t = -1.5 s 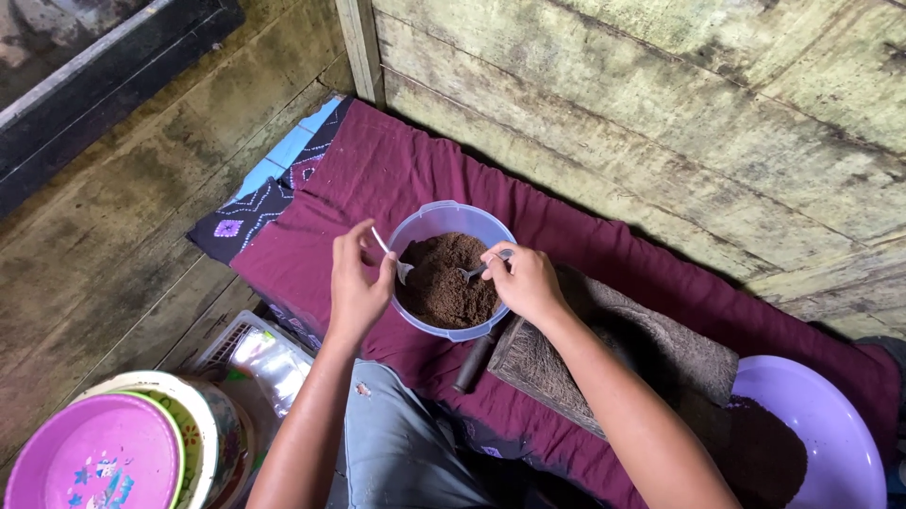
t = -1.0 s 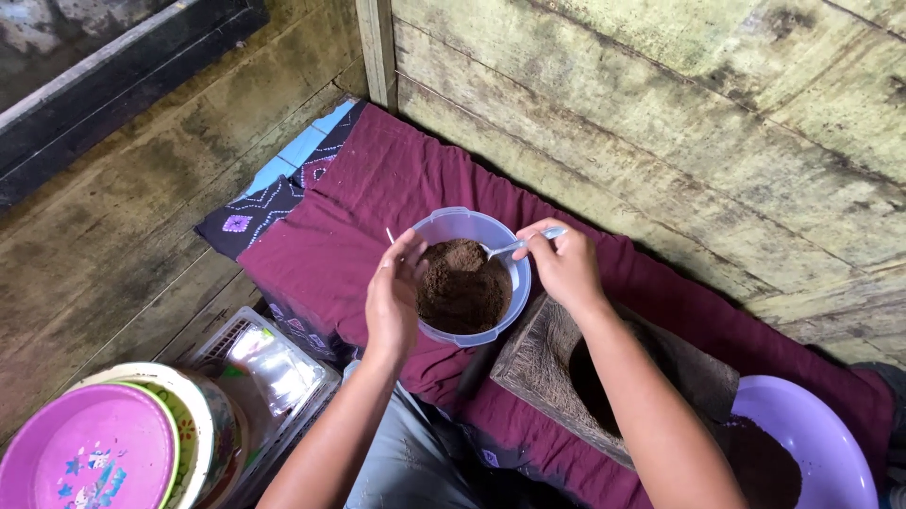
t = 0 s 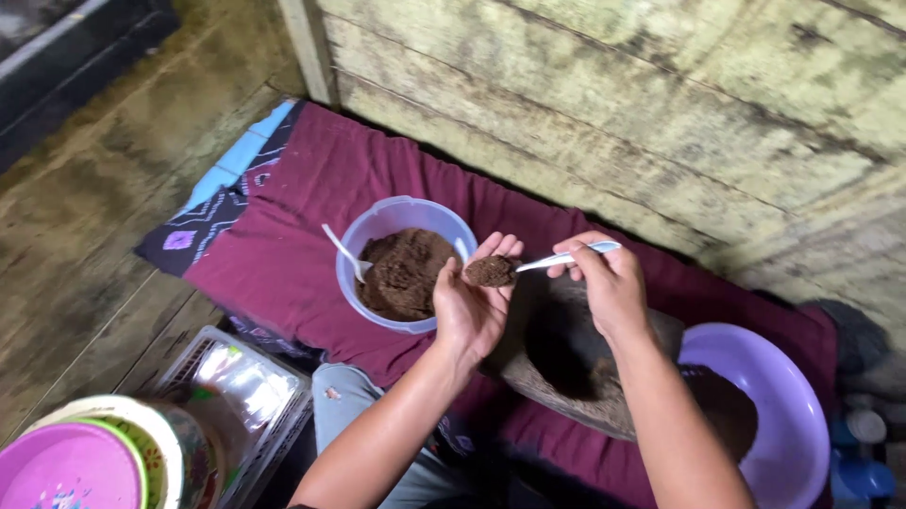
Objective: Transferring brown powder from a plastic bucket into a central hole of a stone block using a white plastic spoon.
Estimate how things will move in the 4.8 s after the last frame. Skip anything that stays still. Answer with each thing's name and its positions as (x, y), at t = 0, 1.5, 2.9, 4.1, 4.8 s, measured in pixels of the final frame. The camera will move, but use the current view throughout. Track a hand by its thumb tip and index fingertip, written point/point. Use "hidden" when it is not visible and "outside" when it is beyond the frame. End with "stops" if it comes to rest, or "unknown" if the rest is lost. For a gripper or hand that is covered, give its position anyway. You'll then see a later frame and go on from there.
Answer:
metal spoon: (541, 263) (622, 349) (653, 317) (650, 298) (448, 233)
left hand: (451, 258)/(498, 234) (539, 307)/(561, 302) (536, 343)/(522, 300) (500, 276)/(512, 270) (335, 225)/(356, 221)
right hand: (571, 246)/(554, 247) (632, 360)/(624, 355) (688, 334)/(681, 322) (686, 305)/(679, 295) (468, 232)/(460, 228)

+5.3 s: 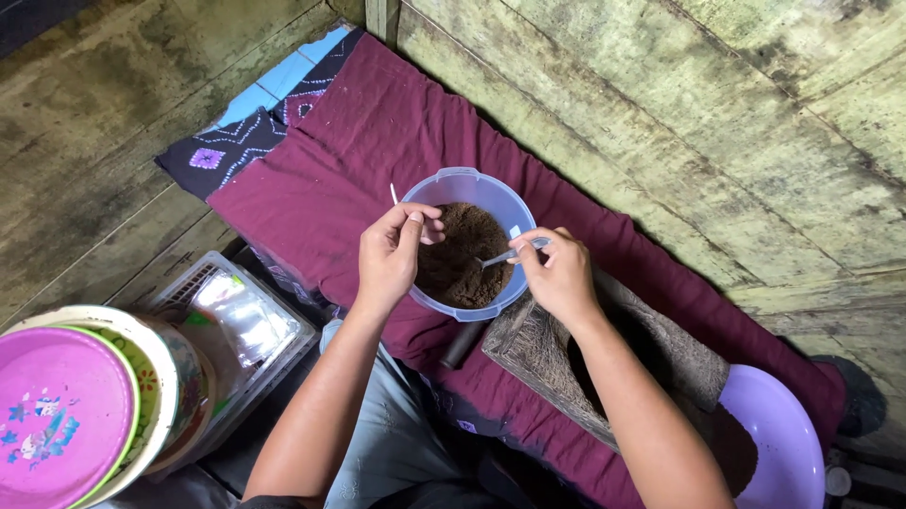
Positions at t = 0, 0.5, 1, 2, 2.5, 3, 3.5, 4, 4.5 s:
metal spoon: (507, 256) (522, 223) (563, 245) (682, 388) (679, 387) (689, 388) (691, 390) (692, 339) (517, 230)
left hand: (418, 213)/(439, 214) (408, 213)/(431, 183) (452, 230)/(503, 209) (626, 336)/(643, 334) (627, 339)/(640, 337) (631, 345)/(640, 340) (635, 342)/(646, 337) (556, 274)/(580, 257) (420, 221)/(439, 202)
right hand: (520, 249)/(512, 246) (559, 207)/(542, 207) (601, 227)/(583, 227) (699, 411)/(688, 400) (701, 421)/(687, 410) (710, 414)/(698, 400) (714, 408)/(708, 396) (740, 352)/(726, 340) (539, 229)/(530, 220)

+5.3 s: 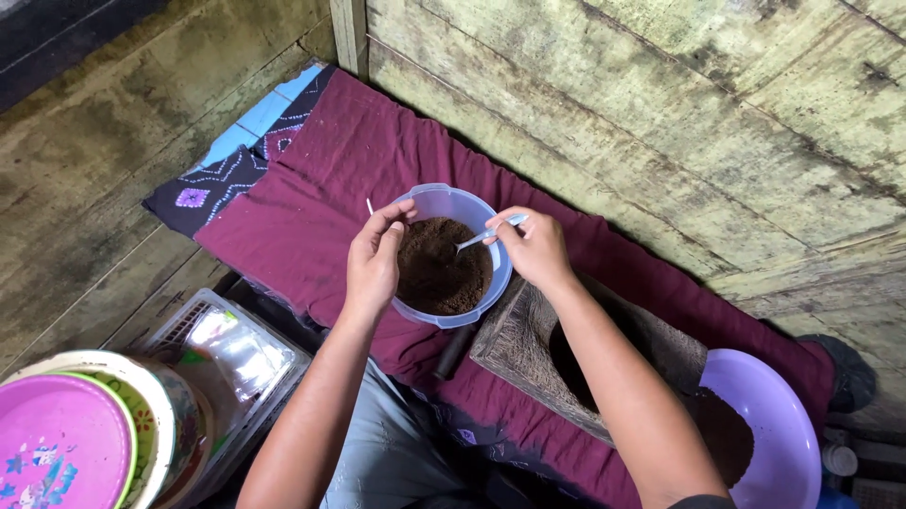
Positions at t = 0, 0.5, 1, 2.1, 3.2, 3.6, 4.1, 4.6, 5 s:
metal spoon: (481, 236) (481, 220) (485, 227) (649, 359) (677, 349) (646, 291) (482, 220) (422, 240) (466, 239)
left hand: (399, 226)/(412, 202) (377, 223)/(409, 200) (390, 230)/(443, 209) (603, 329)/(617, 329) (586, 296)/(608, 305) (515, 237)/(542, 231) (402, 200)/(431, 196) (372, 196)/(407, 194) (389, 197)/(363, 163)
right hand: (495, 229)/(484, 226) (507, 202)/(495, 202) (511, 208)/(500, 208) (668, 384)/(660, 373) (714, 374)/(706, 358) (692, 296)/(679, 285) (505, 222)/(497, 213) (445, 249)/(433, 253) (498, 248)/(485, 251)

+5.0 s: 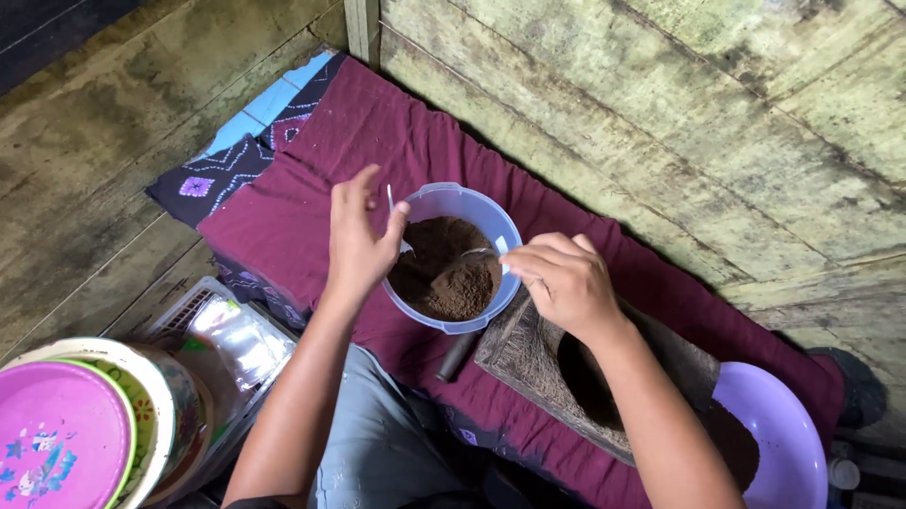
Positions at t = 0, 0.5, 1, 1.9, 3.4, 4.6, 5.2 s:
metal spoon: (484, 253) (487, 269) (505, 252) (570, 268) (701, 360) (473, 258) (497, 219)
left hand: (403, 206)/(376, 169) (408, 220)/(394, 221) (393, 227)/(402, 206) (456, 250)/(511, 234) (579, 296)/(604, 282) (385, 227)/(405, 219) (383, 229)/(420, 207)
right hand: (518, 263)/(504, 266) (504, 262)/(498, 260) (519, 245)/(511, 241) (606, 255)/(588, 249) (756, 375)/(741, 362) (488, 248)/(476, 248) (531, 199)/(512, 194)

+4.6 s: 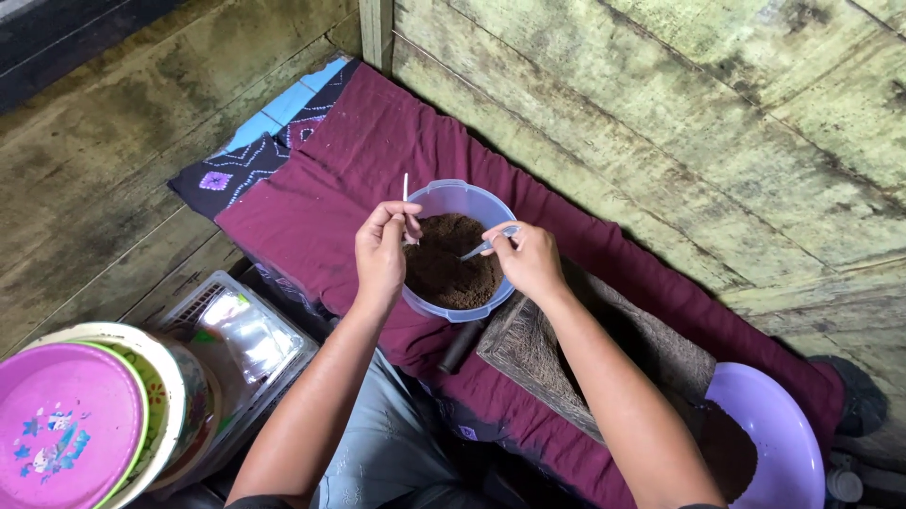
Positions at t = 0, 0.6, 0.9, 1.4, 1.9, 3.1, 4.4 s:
metal spoon: (481, 247) (505, 207) (513, 234) (697, 334) (676, 381) (676, 372) (437, 226)
white plastic spoon: (406, 205) (406, 205) (406, 205) (406, 205) (406, 205) (406, 205) (425, 232)
left hand: (400, 214)/(418, 207) (397, 216)/(432, 198) (413, 226)/(470, 213) (586, 273)/(634, 282) (619, 350)/(620, 344) (605, 324)/(616, 314) (421, 230)/(421, 230)
right hand: (495, 238)/(484, 238) (537, 188)/(520, 184) (542, 217)/(527, 215) (742, 333)/(726, 322) (692, 416)/(683, 401) (712, 397)/(701, 379) (460, 226)/(447, 226)

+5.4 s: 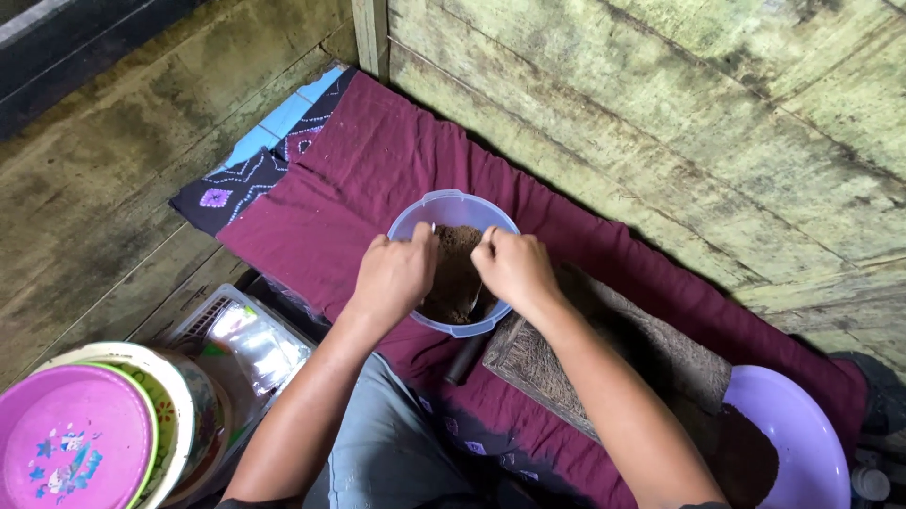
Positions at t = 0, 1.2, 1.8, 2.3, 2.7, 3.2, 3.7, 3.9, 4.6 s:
metal spoon: (477, 294) hidden hidden (502, 243) hidden hidden hidden hidden (476, 244)
white plastic spoon: (433, 229) (427, 221) (408, 225) (416, 225) (426, 237) (420, 236) (423, 255) (430, 240) (406, 256)
left hand: (431, 246)/(423, 247) (421, 236)/(414, 232) (411, 238)/(402, 237) (417, 238)/(407, 240) (430, 248)/(419, 252) (423, 245)/(412, 247) (426, 249)/(417, 247) (430, 245)/(423, 244) (407, 249)/(398, 254)
right hand: (484, 246)/(492, 259) (500, 252)/(508, 260) (501, 242)/(505, 245) (486, 259)/(493, 269) (487, 257)/(488, 259) (473, 263)/(466, 263) (490, 253)/(483, 247) (491, 264)/(489, 264) (493, 258)/(478, 252)

